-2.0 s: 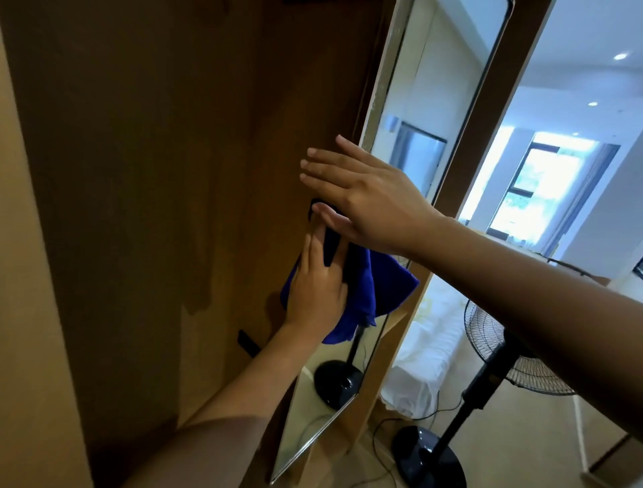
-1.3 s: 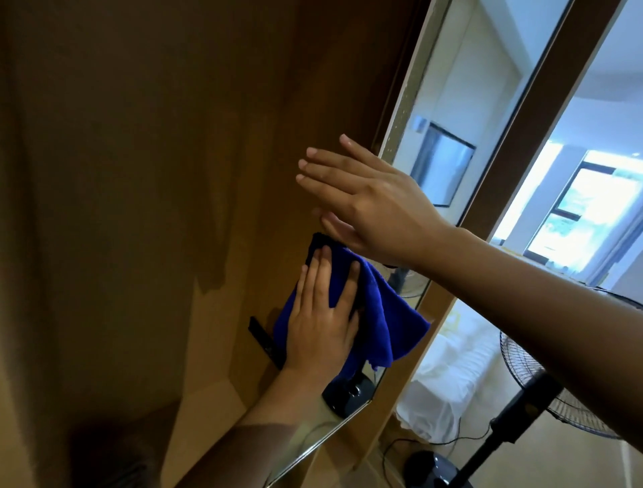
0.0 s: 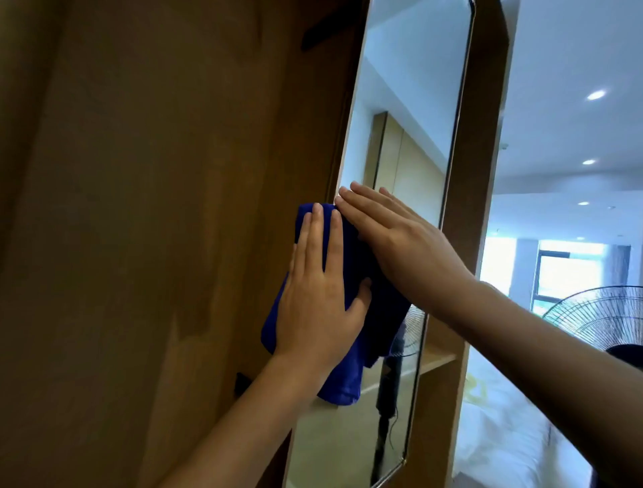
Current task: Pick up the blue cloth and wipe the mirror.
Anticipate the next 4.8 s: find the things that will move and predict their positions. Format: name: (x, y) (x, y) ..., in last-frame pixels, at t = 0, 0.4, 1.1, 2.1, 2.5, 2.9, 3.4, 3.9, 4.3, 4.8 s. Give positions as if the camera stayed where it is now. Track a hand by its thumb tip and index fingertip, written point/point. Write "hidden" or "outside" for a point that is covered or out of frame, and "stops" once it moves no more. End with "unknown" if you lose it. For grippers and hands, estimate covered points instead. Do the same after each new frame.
blue cloth: (352, 297) (332, 318) (322, 360) (332, 358) (341, 361) (331, 340) (329, 343) (315, 378) (316, 376) (298, 463)
left hand: (370, 276)/(335, 210) (344, 286)/(323, 229) (332, 320)/(312, 265) (328, 324)/(310, 272) (333, 320)/(308, 265) (341, 326)/(315, 267) (341, 324)/(314, 269) (326, 364)/(300, 310) (317, 360)/(293, 309) (307, 443)/(282, 391)
right hand: (362, 237)/(340, 195) (352, 262)/(332, 213) (330, 285)/(321, 239) (338, 303)/(349, 297) (351, 282)/(361, 296) (310, 251)/(330, 256) (314, 255)/(297, 229) (300, 291)/(283, 256) (296, 299)/(280, 260) (281, 380)/(267, 334)

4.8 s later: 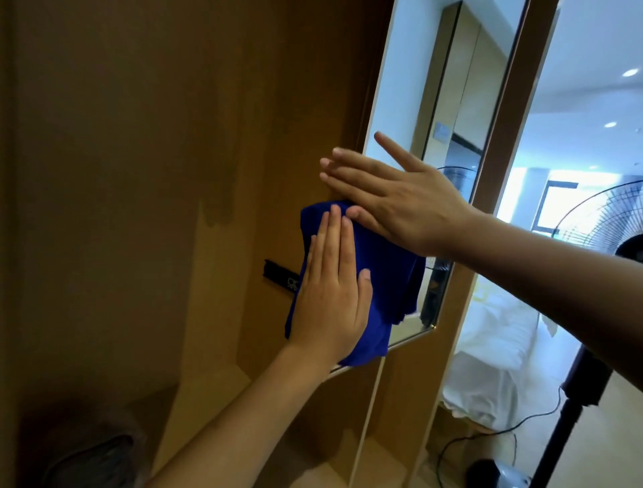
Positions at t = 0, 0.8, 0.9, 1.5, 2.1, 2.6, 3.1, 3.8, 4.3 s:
blue cloth: (362, 279) (341, 343) (338, 341) (360, 388) (372, 373) (363, 360) (358, 359) (379, 347) (403, 340)
left hand: (367, 266)/(347, 214) (343, 335)/(323, 295) (342, 335)/(323, 295) (357, 376)/(355, 333) (374, 365)/(377, 327) (360, 359)/(368, 311) (366, 365)/(379, 314) (381, 357)/(401, 308) (408, 349)/(425, 303)
right hand: (346, 202)/(324, 166) (333, 285)/(319, 243) (340, 296)/(334, 250) (375, 347)/(369, 328) (393, 325)/(388, 308) (394, 313)/(387, 305) (362, 363)/(381, 318) (384, 346)/(401, 308) (407, 339)/(421, 302)

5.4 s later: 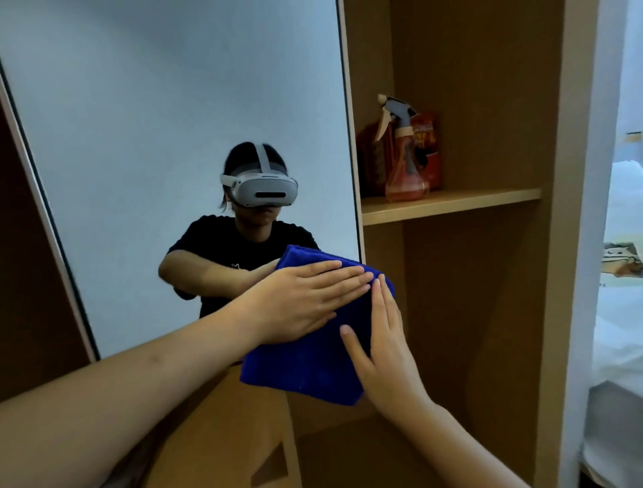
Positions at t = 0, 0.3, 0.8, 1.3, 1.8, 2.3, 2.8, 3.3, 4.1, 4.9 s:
blue cloth: (313, 332) (313, 330) (318, 312) (305, 232) (325, 209) (358, 139) (371, 8) outside outside outside
left hand: (335, 307)/(363, 277) (341, 297)/(377, 286) (359, 250)/(367, 267) (352, 204)/(347, 217) (280, 204)/(318, 192) (303, 161)/(327, 122) outside outside outside outside
right hand: (340, 324)/(374, 276) (353, 308)/(369, 277) (360, 299)/(361, 274) (353, 227)/(362, 208) (355, 203)/(365, 196) (377, 141)/(375, 118) (390, 20)/(402, 22) outside outside outside

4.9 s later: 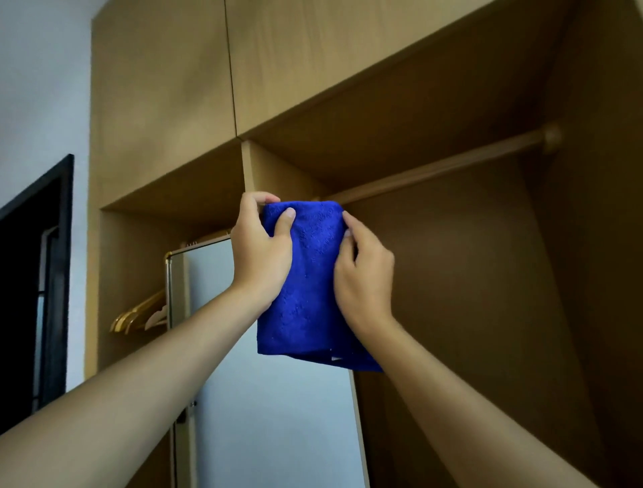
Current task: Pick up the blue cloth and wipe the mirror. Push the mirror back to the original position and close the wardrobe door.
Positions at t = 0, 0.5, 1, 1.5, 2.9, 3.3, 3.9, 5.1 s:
blue cloth: (311, 284) (319, 345) (345, 460) outside outside outside outside outside
left hand: (288, 207)/(280, 197) (308, 263)/(319, 247) (342, 393)/(362, 365) (368, 458)/(389, 426) outside outside outside outside
right hand: (346, 227)/(345, 206) (321, 300)/(356, 258) (345, 423)/(375, 371) (352, 474)/(374, 424) outside outside outside outside

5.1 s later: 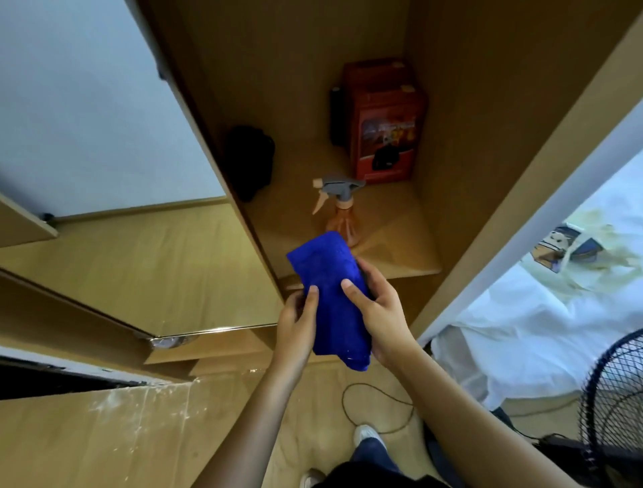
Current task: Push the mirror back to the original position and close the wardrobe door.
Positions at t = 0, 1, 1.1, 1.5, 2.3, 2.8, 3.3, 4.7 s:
blue cloth: (333, 295) (392, 235) (390, 234) (391, 245) stops
framed full-length mirror: (111, 161) (111, 161) (111, 161) (111, 161) outside outside outside outside
left hand: (316, 287)/(321, 288) (382, 244)/(373, 235) (376, 245)/(365, 235) (293, 287)/(284, 273) outside outside outside outside
right hand: (344, 282)/(350, 257) (407, 229)/(420, 206) (403, 228)/(414, 201) (328, 222)/(335, 188) (162, 118)/(176, 96) (151, 153)/(178, 120) outside/(22, 261) unknown

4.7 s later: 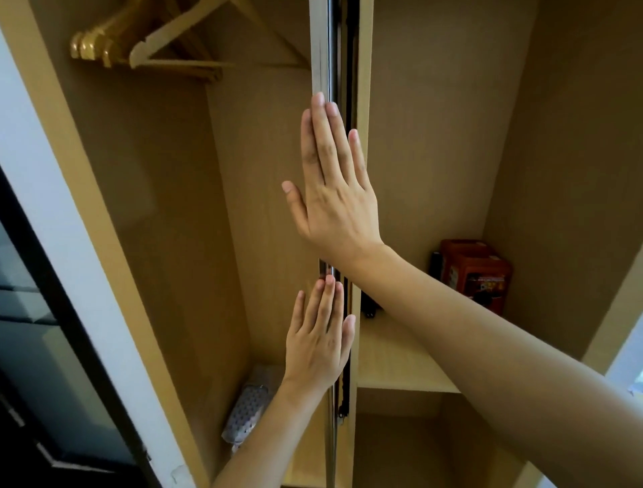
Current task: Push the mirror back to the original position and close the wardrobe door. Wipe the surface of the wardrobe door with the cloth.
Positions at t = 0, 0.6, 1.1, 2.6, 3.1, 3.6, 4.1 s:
blue cloth: (508, 361) (508, 361) (508, 361) (508, 361) (506, 351) (513, 344) (540, 345)
framed full-length mirror: (325, 201) (330, 193) (329, 191) (370, 351) stops
left hand: (349, 315)/(333, 277) (350, 281)/(336, 248) (352, 272)/(338, 241) (502, 374)/(492, 357) (499, 363)/(485, 359) (515, 349)/(517, 351) (516, 321)/(521, 326)
right hand: (292, 173)/(316, 110) (304, 164)/(324, 110) (307, 165)/(324, 116) (528, 379)/(536, 353) (501, 387)/(513, 356) (503, 378)/(517, 354) (545, 341)/(543, 334)

